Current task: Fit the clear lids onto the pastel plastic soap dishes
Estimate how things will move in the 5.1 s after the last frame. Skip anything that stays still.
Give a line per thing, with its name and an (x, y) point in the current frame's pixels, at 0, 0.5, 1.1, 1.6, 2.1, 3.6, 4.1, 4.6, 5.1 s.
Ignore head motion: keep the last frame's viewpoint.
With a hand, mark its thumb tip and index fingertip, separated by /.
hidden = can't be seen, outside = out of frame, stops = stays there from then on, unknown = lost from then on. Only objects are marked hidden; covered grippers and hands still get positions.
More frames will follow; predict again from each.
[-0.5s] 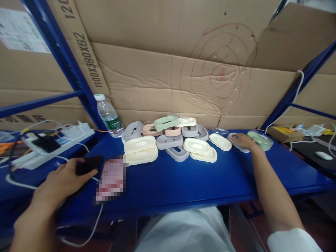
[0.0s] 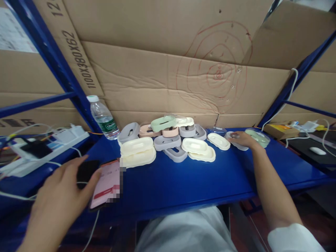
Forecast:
gray slotted soap dish: (235, 140) (232, 138) (150, 140) (141, 141) (144, 140) stops
left hand: (103, 169)/(92, 157) (166, 198)/(171, 187) (130, 177)/(127, 164) (101, 163)/(80, 166) (97, 165)/(75, 166) (95, 164)/(75, 165) unknown

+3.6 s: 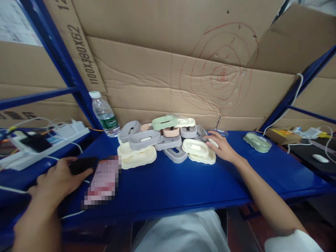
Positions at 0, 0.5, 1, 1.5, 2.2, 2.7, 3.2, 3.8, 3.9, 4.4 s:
green slotted soap dish: (257, 142) (257, 142) (257, 142) (257, 142) (257, 142) (257, 142) (257, 142) (257, 142) (252, 139) (232, 144)
cream soap dish base: (195, 147) (195, 147) (195, 147) (195, 147) (195, 147) (195, 147) (197, 151) (179, 168) stops
cream soap dish base: (205, 157) (205, 157) (205, 157) (205, 157) (205, 157) (205, 157) (204, 157) (192, 153) stops
clear lid with sticker: (258, 140) (258, 140) (258, 140) (258, 140) (258, 140) (258, 140) (258, 140) (258, 140) (252, 137) (233, 141)
right hand: (208, 143)/(203, 138) (207, 144)/(203, 139) (205, 146)/(201, 140) (203, 150)/(200, 144) (201, 155)/(197, 146) (200, 156)/(196, 146) (202, 161)/(198, 149) (227, 136)/(229, 130) (244, 139)/(255, 132) (233, 138)/(235, 133)

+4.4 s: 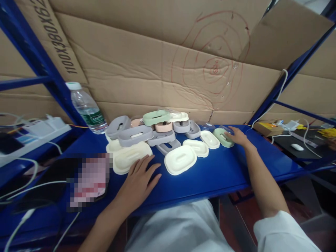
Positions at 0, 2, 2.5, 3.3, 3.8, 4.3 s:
green slotted soap dish: (224, 137) (208, 127) (208, 126) (190, 151) (162, 173) (162, 172)
cream soap dish base: (180, 160) (180, 160) (180, 160) (167, 176) (165, 181) (164, 179)
cream soap dish base: (223, 142) (216, 139) stops
clear lid with sticker: (225, 134) (214, 125) (216, 126) (221, 128) stops
right hand: (224, 132)/(226, 127) (210, 134)/(210, 130) (209, 129)/(207, 125) (196, 163)/(192, 158) (166, 195)/(160, 190) (179, 133)/(173, 126)

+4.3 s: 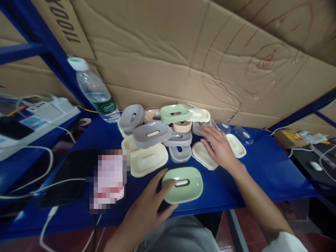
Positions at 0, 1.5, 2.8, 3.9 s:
green slotted soap dish: (182, 185) (185, 187) (187, 188) (261, 165)
cream soap dish base: (182, 189) (185, 187) (185, 192) (257, 166)
clear lid with sticker: (192, 110) (192, 110) (187, 185) (261, 161)
left hand: (171, 202)/(175, 183) (174, 203)/(182, 185) (170, 201)/(176, 175) (175, 199)/(181, 184)
right hand: (202, 141)/(197, 131) (194, 121)/(196, 103) (195, 202)/(188, 187) (260, 171)/(267, 161)

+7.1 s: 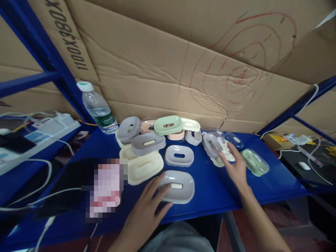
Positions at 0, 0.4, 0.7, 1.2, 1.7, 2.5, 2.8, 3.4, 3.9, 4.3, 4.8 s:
cream soap dish base: (176, 190) (178, 193) (177, 192) (181, 193) (244, 182) hidden hidden hidden hidden hidden hidden
cream soap dish base: (217, 160) (217, 160) (217, 160) (217, 160) (217, 160) (221, 166) (208, 179) (187, 190) (182, 199) (175, 198) (180, 197)
gray slotted soap dish: (176, 186) (178, 188) (177, 188) (180, 189) (245, 178) (253, 173) stops
gray slotted soap dish: (212, 146) (214, 148) (214, 148) (214, 148) (214, 148) (215, 158) (216, 168) (213, 168) (180, 194) stops
clear lid with sticker: (219, 145) (179, 186) (177, 185) (181, 186) (246, 176) (254, 170) stops
left hand: (169, 200)/(173, 185) (167, 199)/(161, 173) (167, 200)/(164, 176) (166, 200)/(164, 178) (166, 198)/(166, 178) (166, 197)/(170, 181) (174, 205)/(180, 187) (171, 210)/(176, 204) (165, 210)/(172, 192) (166, 211)/(173, 196) (165, 210)/(172, 196)
right hand: (220, 154)/(227, 144) (198, 207)/(191, 186) (186, 208)/(181, 184) (191, 208)/(187, 185) (247, 190)/(252, 176) (216, 172)/(216, 162) (217, 187)/(218, 176) (218, 182)/(216, 171) (196, 209)/(187, 201) (201, 192)/(193, 180) (203, 149)/(203, 140)

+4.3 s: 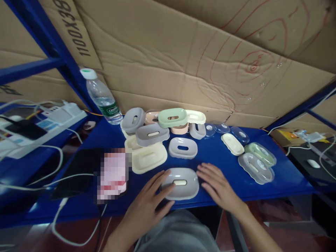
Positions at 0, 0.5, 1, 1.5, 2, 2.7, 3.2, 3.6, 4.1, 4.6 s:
cream soap dish base: (180, 188) (181, 187) (182, 187) (182, 189) (180, 189) (242, 175) hidden hidden hidden hidden
cream soap dish base: (233, 144) (233, 144) (233, 144) (233, 144) (233, 144) (233, 144) (223, 142) (208, 151) (203, 168) (176, 186)
gray slotted soap dish: (180, 183) (181, 183) (181, 183) (182, 184) (180, 185) (243, 171) (233, 174) (233, 174) (236, 167) (231, 152)
clear lid with sticker: (210, 130) (211, 130) (221, 150) (183, 184) (180, 182) (244, 168) (233, 171) (233, 171) (236, 164) (232, 150)
left hand: (169, 199)/(176, 185) (169, 198)/(175, 186) (168, 197)/(173, 182) (168, 196)/(167, 172) (167, 197)/(168, 173) (166, 192)/(170, 178) (166, 193)/(171, 181) (172, 196)/(178, 182) (195, 188)/(202, 176) (165, 201)/(167, 196)
right hand: (204, 183)/(196, 172) (207, 142)/(208, 134) (216, 157)/(222, 152) (199, 204)/(187, 189) (188, 205)/(183, 189) (240, 181)/(246, 166) (217, 147)/(221, 141) (210, 160)/(204, 157) (232, 173)/(228, 163) (187, 167)/(183, 153)

